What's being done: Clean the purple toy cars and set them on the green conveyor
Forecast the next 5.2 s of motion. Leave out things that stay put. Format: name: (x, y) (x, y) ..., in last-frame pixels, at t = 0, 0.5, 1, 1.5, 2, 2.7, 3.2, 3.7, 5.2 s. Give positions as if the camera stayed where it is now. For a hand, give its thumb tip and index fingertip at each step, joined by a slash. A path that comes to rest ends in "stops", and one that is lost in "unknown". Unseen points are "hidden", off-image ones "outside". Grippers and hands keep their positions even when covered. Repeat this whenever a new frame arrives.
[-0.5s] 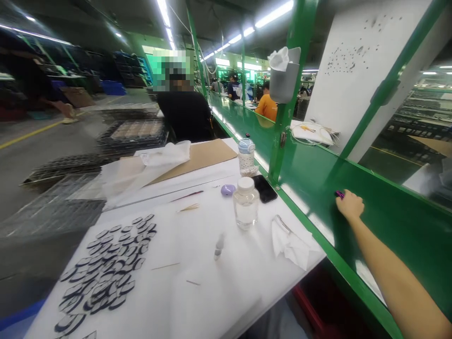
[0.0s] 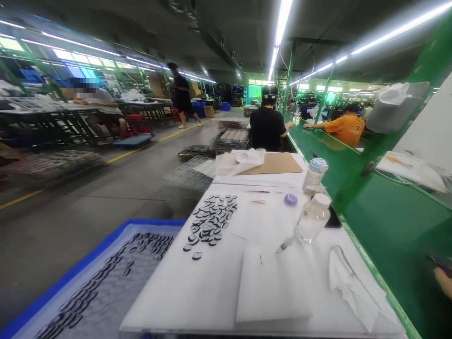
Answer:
purple toy car: (385, 276) (292, 286) (287, 289) (279, 292) stops
white cleaning cloth: (352, 287) (352, 287) (334, 268) (328, 260) (321, 252) stops
thin flat prying tool: hidden hidden hidden hidden hidden hidden hidden (336, 273) (335, 295)

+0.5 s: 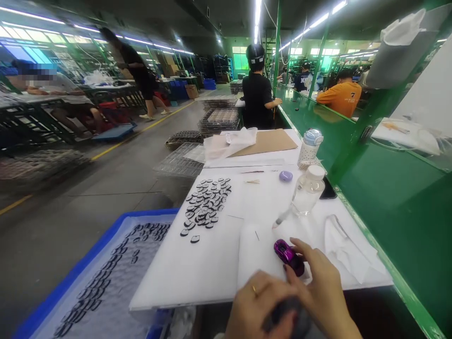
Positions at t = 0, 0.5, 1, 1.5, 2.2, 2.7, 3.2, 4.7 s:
purple toy car: (289, 256) (285, 259) (278, 262) stops
white cleaning cloth: (347, 250) (329, 235) (323, 229) (316, 223) stops
thin flat prying tool: hidden hidden hidden hidden hidden hidden (330, 242) (329, 263)
left hand: (280, 300)/(283, 277) (287, 271)/(285, 247) (272, 271)/(276, 245) (276, 276)/(280, 247) (294, 282)/(283, 246) (294, 284)/(282, 245) (281, 277)/(280, 247) (281, 275)/(280, 246)
right hand: (293, 265)/(292, 241) (339, 237)/(332, 232) (309, 217)/(306, 195) (321, 217)/(318, 212) unknown

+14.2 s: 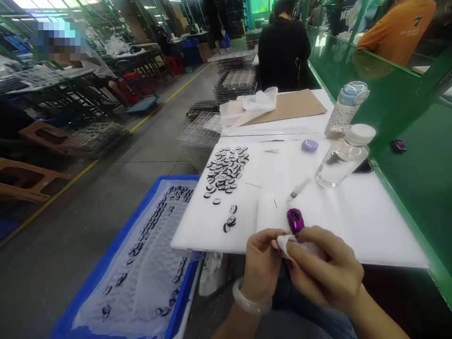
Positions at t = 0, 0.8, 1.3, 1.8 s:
white cleaning cloth: (291, 246) (321, 232) (320, 232) (315, 231)
small black car window piece: (277, 244) (299, 233) hidden hidden
left hand: (281, 243)/(289, 236) (299, 237)/(301, 229) (292, 230)/(298, 222) (298, 241)/(299, 222)
right hand: (301, 253)/(290, 249) (314, 228)/(311, 229) (311, 230)/(309, 234) (319, 237)/(312, 230)

